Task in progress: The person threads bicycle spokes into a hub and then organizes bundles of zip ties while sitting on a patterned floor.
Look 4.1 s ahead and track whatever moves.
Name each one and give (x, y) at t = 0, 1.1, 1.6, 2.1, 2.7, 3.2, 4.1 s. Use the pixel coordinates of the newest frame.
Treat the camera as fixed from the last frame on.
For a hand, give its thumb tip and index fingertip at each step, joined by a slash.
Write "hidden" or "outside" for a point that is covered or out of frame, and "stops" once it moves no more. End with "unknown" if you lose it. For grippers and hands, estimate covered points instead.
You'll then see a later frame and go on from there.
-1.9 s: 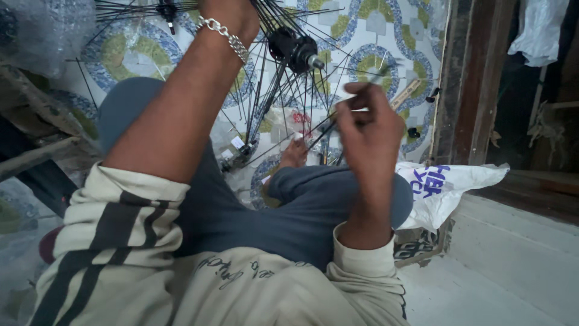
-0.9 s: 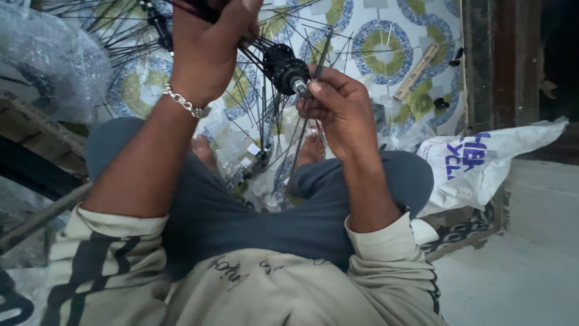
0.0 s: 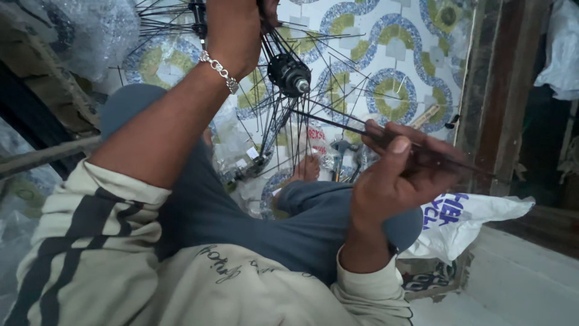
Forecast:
black bicycle hub with spokes: (289, 74) (303, 85) hidden hidden (295, 83) (296, 86) (296, 102)
small bunch of black spokes: (394, 143) (350, 108) (308, 164) (314, 125) (414, 141) (417, 149) (356, 186)
left hand: outside/(270, 12) outside/(320, 6) unknown
right hand: (403, 140)/(434, 141) (347, 115)/(407, 77) (329, 182)/(337, 115) (326, 126)/(330, 106) (436, 157)/(454, 156) (421, 156)/(446, 155) (343, 173)/(363, 179)

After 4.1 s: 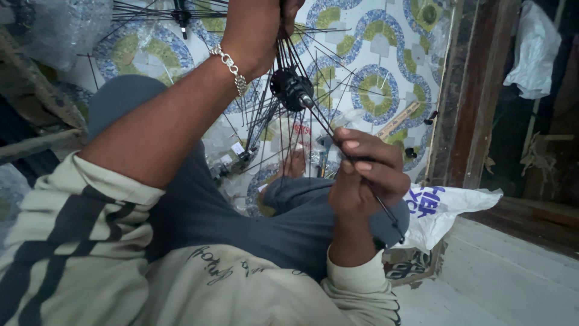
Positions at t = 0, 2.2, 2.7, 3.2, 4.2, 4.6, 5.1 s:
black bicycle hub with spokes: (291, 89) hidden hidden (240, 42) (229, 22) (242, 32) (252, 9)
small bunch of black spokes: (356, 170) (345, 149) hidden hidden hidden hidden hidden
larger bundle of black spokes: hidden hidden hidden hidden (286, 70) (316, 61) (317, 53)
right hand: (344, 158)/(365, 163) (334, 145)/(355, 145) (314, 127)/(333, 110) (318, 109)/(321, 103) (279, 73)/(278, 71) (309, 60)/(302, 57) (312, 58)/(304, 62)

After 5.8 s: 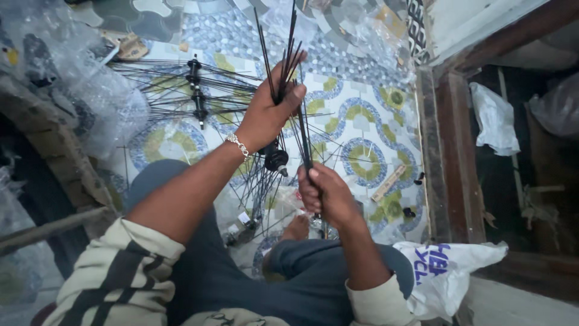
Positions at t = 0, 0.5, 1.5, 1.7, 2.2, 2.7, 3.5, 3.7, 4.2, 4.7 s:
black bicycle hub with spokes: (274, 157) (270, 158) (264, 154) (264, 154) (263, 151) (265, 153) (261, 157) (256, 155) stops
larger bundle of black spokes: (305, 149) (308, 154) (334, 186) (328, 187) (300, 189) (292, 178) (351, 187) (339, 198) (315, 189) (297, 171)
left hand: (302, 90)/(301, 58) (291, 96)/(286, 86) (247, 64)/(264, 69) (255, 68)/(270, 72) (265, 77)/(279, 79) (268, 82)/(282, 84) (221, 63)/(228, 94) (206, 57)/(216, 96) (199, 51)/(228, 63) (203, 55)/(230, 66)
right hand: (313, 169)/(302, 174) (322, 166)/(307, 147) (328, 183)/(317, 180) (321, 183)/(310, 181) (295, 186)/(291, 184) (290, 186)/(284, 179) (344, 177)/(328, 178) (333, 186)/(317, 185) (304, 177)/(300, 177) (296, 171)/(292, 166)

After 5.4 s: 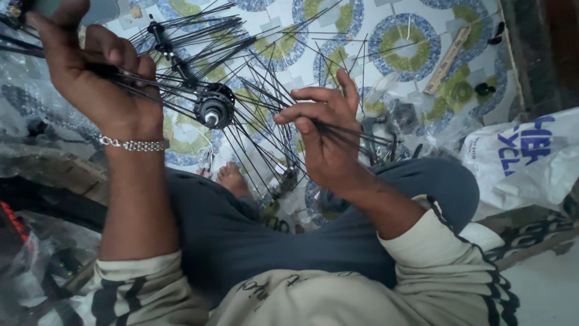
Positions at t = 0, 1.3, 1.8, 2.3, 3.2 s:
black bicycle hub with spokes: (214, 105) (179, 134) (183, 132) (188, 131) (199, 130)
larger bundle of black spokes: (317, 123) (274, 159) (269, 158) (266, 146) (274, 138)
left hand: (40, 39)/(90, 29) (41, 46)/(86, 60) (29, 43)/(81, 47) (28, 42)/(82, 36) (53, 37)/(103, 32)
right hand: (298, 114)/(287, 115) (261, 155)/(254, 153) (260, 153)/(252, 150) (259, 144)/(253, 140) (253, 131)/(255, 122)

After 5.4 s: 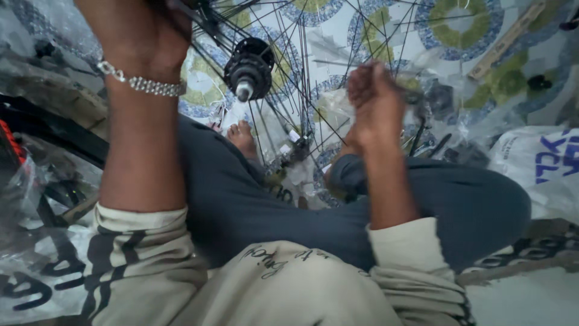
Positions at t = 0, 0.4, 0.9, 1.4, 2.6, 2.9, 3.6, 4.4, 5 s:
black bicycle hub with spokes: (250, 70) (251, 110) (264, 171) (273, 209) (284, 231) (285, 225) outside outside outside
larger bundle of black spokes: (371, 80) (341, 70) (335, 78) (333, 87) (332, 96) (334, 102) (391, 90) (384, 166) (533, 202)
left hand: outside outside/(78, 23) outside/(66, 105) outside/(85, 155) outside/(147, 173) outside/(147, 168) unknown
right hand: (381, 63)/(372, 63) (351, 67)/(341, 64) (340, 72)/(328, 71) (336, 81)/(323, 80) (320, 103)/(308, 81) (321, 104)/(309, 91) (387, 89)/(368, 98) (370, 181)/(354, 168) (527, 218)/(497, 158)

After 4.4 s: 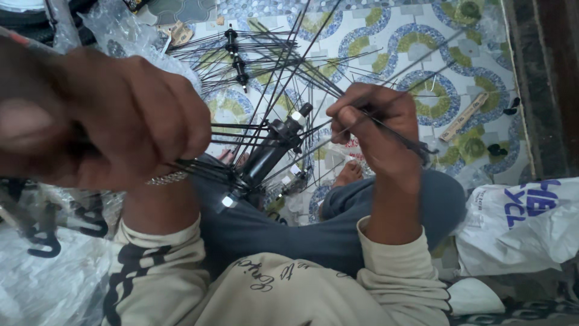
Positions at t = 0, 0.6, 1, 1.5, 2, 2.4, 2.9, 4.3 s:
black bicycle hub with spokes: (266, 158) (262, 155) (271, 138) (274, 124) (289, 120) (312, 118) (306, 95) (319, 54)
larger bundle of black spokes: (355, 105) (427, 96) (399, 70) outside (449, 47) (435, 74) (430, 90) (300, 167)
left hand: (38, 148)/(48, 108) (27, 117)/outside (27, 62)/outside (43, 20)/outside outside (125, 12)/(223, 17) (109, 63)/(230, 61) (154, 26)/(272, 4)
right hand: (346, 111)/(337, 112) (421, 95)/(410, 82) (381, 91)/(394, 75) outside (429, 83)/(450, 63) (424, 91)/(430, 74) (457, 114)/(439, 97) (270, 164)/(270, 172)

